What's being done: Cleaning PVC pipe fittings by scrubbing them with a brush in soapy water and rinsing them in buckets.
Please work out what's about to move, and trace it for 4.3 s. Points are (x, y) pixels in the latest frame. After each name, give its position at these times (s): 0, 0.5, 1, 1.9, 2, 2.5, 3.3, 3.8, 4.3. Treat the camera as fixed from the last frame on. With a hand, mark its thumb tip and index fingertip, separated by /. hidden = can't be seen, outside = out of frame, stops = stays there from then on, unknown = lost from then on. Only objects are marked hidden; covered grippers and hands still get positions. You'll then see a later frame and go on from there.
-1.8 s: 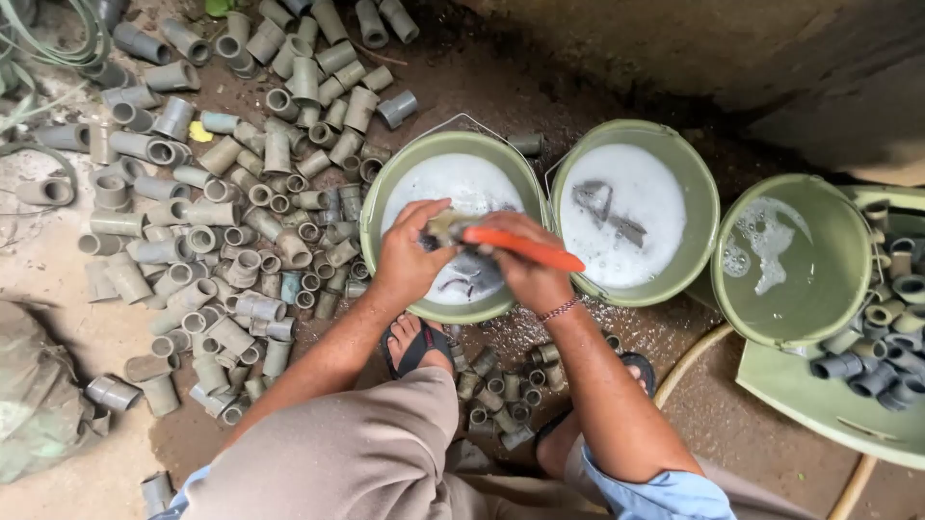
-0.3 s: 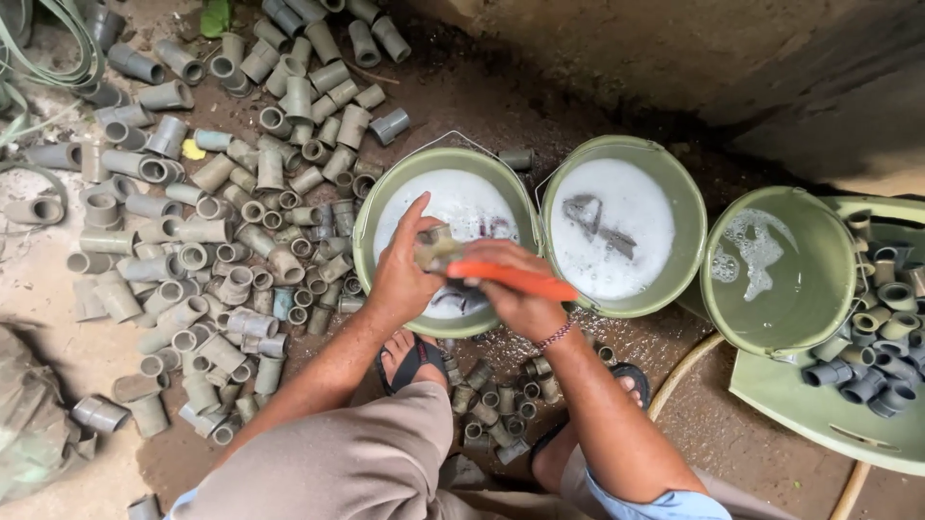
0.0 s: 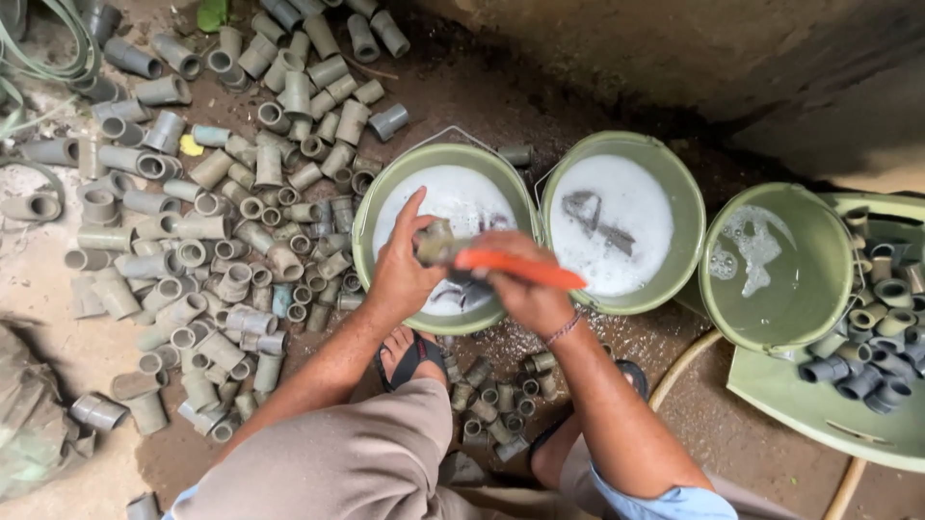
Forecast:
orange-handled paintbrush: (499, 263) (512, 239) (485, 274) (505, 249) (499, 247) (497, 253) (525, 230) (489, 261) (565, 229)
left hand: (454, 267)/(422, 189) (451, 265)/(421, 192) (450, 274)/(422, 193) (453, 268)/(423, 194) (453, 270)/(422, 193) (448, 273)/(424, 191) (451, 263)/(422, 198) (448, 267)/(431, 200) (455, 252)/(458, 214)
right hand: (461, 267)/(462, 264) (495, 245)/(501, 234) (456, 279)/(455, 265) (468, 258)/(471, 247) (466, 256)/(467, 245) (465, 261)/(467, 249) (501, 241)/(506, 224) (467, 274)/(467, 267) (532, 226)/(544, 216)

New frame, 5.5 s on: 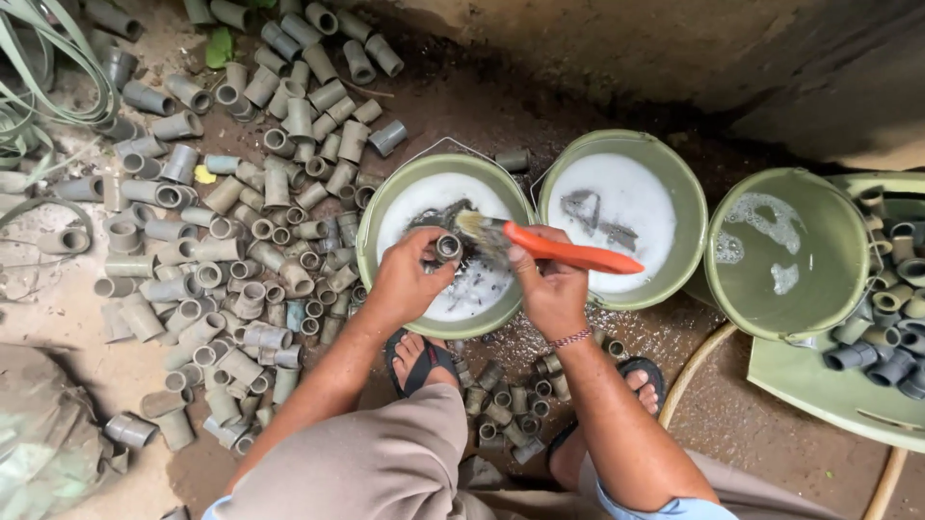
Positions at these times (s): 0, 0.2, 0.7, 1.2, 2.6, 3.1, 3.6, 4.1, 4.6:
orange-handled paintbrush: (543, 247) (507, 254) (505, 254) (517, 240) (514, 251) (497, 249) (494, 245) (495, 254) (521, 245)
grey PVC pipe fitting: (448, 248) (440, 254) (430, 255) (437, 248) (428, 243) (421, 245) (418, 244) (418, 242) (429, 238)
left hand: (456, 270)/(447, 238) (459, 272)/(450, 245) (452, 275)/(446, 243) (451, 268)/(440, 237) (407, 238)/(421, 233) (402, 235)/(417, 233) (421, 241)/(419, 224) (429, 250)/(419, 228) (402, 228)/(423, 226)
right hand: (508, 245)/(520, 232) (479, 258)/(485, 245) (472, 262)/(475, 250) (484, 244)/(493, 233) (479, 249)/(486, 239) (474, 250)/(477, 242) (470, 248)/(473, 238) (462, 258)/(470, 244) (490, 251)/(499, 238)

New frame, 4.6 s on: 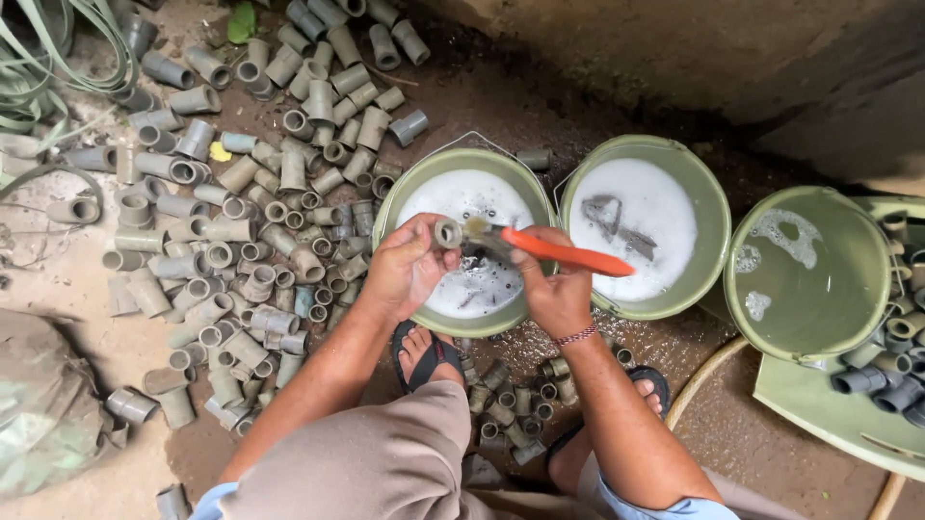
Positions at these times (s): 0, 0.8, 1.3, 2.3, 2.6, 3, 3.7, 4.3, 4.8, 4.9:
orange-handled paintbrush: (543, 248) (471, 292) stops
grey PVC pipe fitting: (448, 234) (416, 223) (431, 213) hidden hidden hidden (650, 189) (628, 196) hidden hidden
grey scrubbing cloth: (617, 225) (617, 225) (617, 225) (679, 226) (648, 224) (680, 213) (694, 210) (702, 200) (674, 219) (661, 215)
left hand: (422, 222)/(443, 222) (404, 209)/(413, 191) (435, 228)/(428, 192) (612, 223)/(625, 198) (604, 231)/(604, 217) (629, 187)/(643, 180) (651, 186)/(653, 166) (626, 186)/(628, 177) (631, 198)/(626, 186) (625, 182)/(622, 168)
right hand: (512, 252)/(522, 240) (498, 253)/(480, 214) (483, 272)/(470, 239) (674, 210)/(687, 207) (635, 252)/(642, 228) (652, 217)/(661, 192) (707, 190)/(711, 184) (670, 206)/(696, 166) (681, 196)/(700, 169) (668, 214)/(682, 190)

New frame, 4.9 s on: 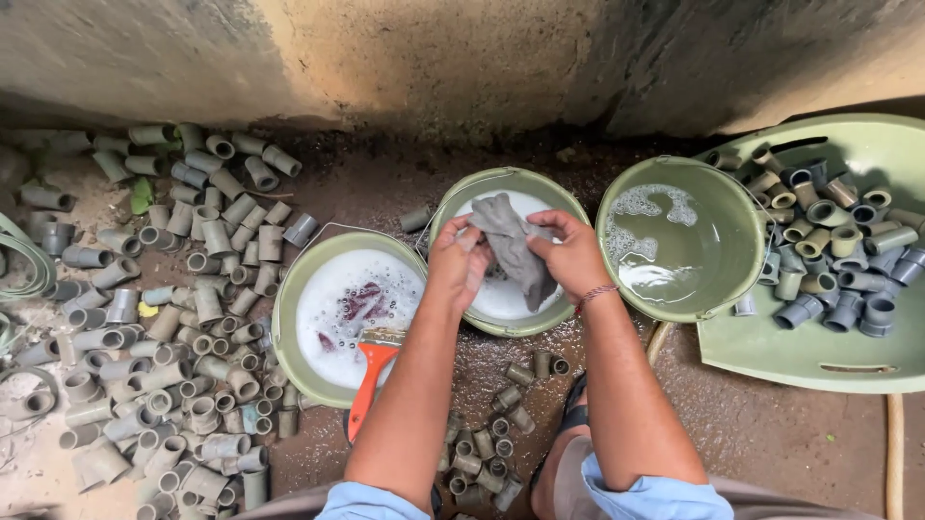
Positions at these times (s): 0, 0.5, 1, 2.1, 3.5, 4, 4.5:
grey scrubbing cloth: (512, 246) (503, 241) (505, 251) (503, 253) (517, 274) (548, 230) (545, 220)
left hand: (481, 225)/(476, 214) (490, 240)/(493, 237) (493, 244)/(498, 245) (485, 235)/(496, 247) (509, 258)/(512, 242) (493, 235)/(468, 213) (498, 232)/(492, 227)
right hand: (527, 240)/(531, 216) (503, 238)/(500, 220) (511, 238)/(508, 236) (509, 236)/(505, 233) (525, 229)/(512, 247) (567, 205)/(547, 214) (541, 209)/(542, 192)

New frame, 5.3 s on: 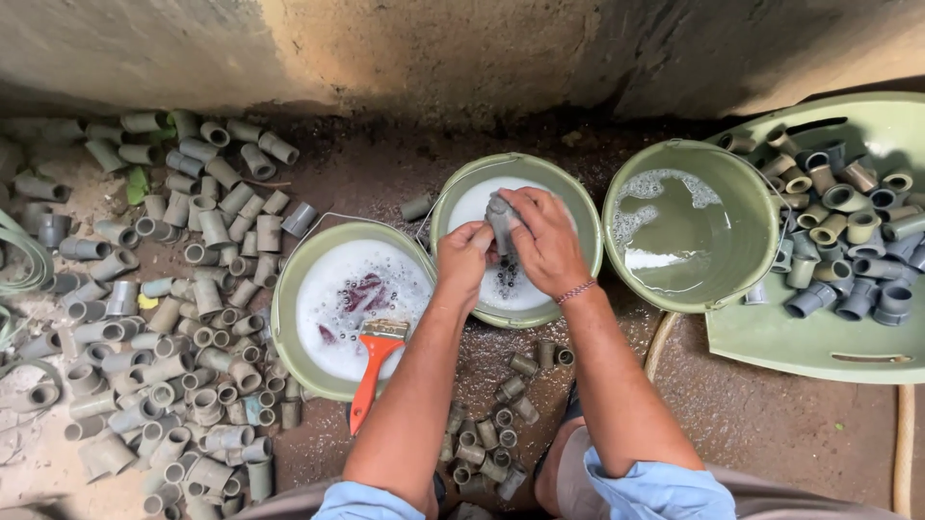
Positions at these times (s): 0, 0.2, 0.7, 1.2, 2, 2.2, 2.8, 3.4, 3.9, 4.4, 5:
grey PVC pipe fitting: (513, 229) (515, 231) (498, 233) (481, 236) (470, 236) (470, 234) (466, 224) (487, 227) (478, 224) (482, 211) (491, 206)
grey scrubbing cloth: (502, 222) (528, 214) (521, 214) (532, 211) (499, 230) (498, 228) (554, 216) (522, 231) (539, 225) (528, 214) (529, 243)
left hand: (493, 227)/(499, 227) (519, 231)/(522, 227) (498, 203)/(500, 220) (483, 213)/(477, 219) (480, 213)/(460, 219) (480, 209)/(460, 218) (466, 203)/(467, 219) (498, 212)/(499, 215) (472, 203)/(478, 202) (468, 207)/(477, 197) (493, 202)/(467, 197)
right hand: (515, 218)/(501, 192) (542, 203)/(536, 206) (519, 215)/(533, 203) (529, 215)/(544, 187) (507, 261)/(518, 213) (500, 257)/(516, 230) (565, 188)/(568, 192) (507, 238)/(514, 220) (524, 205)/(523, 193) (517, 210)/(519, 198) (507, 223)/(506, 211)

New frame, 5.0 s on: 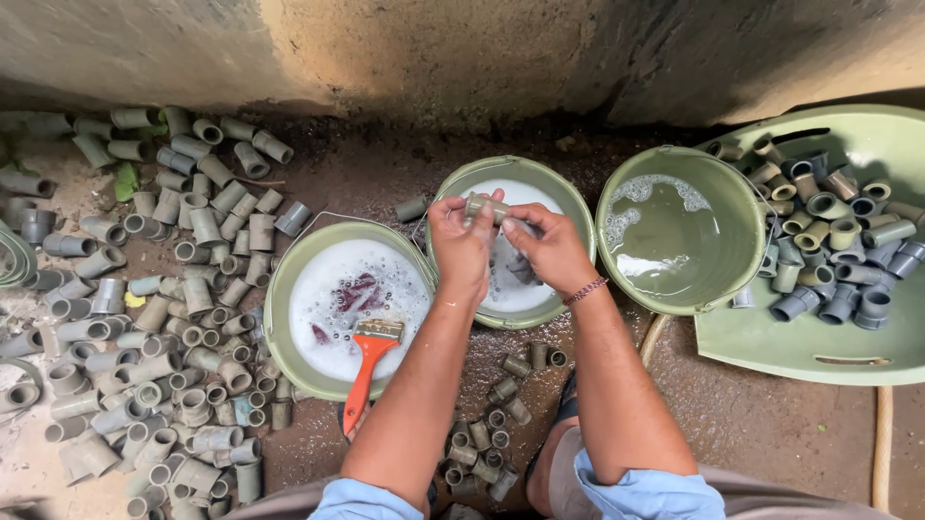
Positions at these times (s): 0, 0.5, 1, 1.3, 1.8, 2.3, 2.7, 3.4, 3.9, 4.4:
grey PVC pipe fitting: (486, 209) (525, 204) (528, 217) (528, 216) (528, 227) (531, 221) (524, 229) (474, 255) (480, 240) (488, 225)
grey scrubbing cloth: (523, 246) (539, 257) (541, 255) (544, 256) (541, 257) (547, 257) (541, 259) (532, 238) (531, 228) (540, 219)
left hand: (487, 205)/(462, 201) (516, 225)/(509, 203) (519, 235)/(522, 231) (521, 236)/(523, 224) (519, 240)/(521, 236) (502, 245)/(521, 229) (506, 240)/(514, 238) (473, 219)/(466, 212) (479, 209)/(488, 219) (491, 236)/(477, 182)
right hand: (502, 226)/(500, 214) (543, 210)/(542, 206) (538, 210)/(539, 203) (541, 208)/(533, 202) (535, 219)/(531, 208) (538, 216)/(538, 200) (533, 226)/(530, 214) (526, 225)/(526, 212) (523, 227)/(523, 214) (539, 216)/(540, 205)

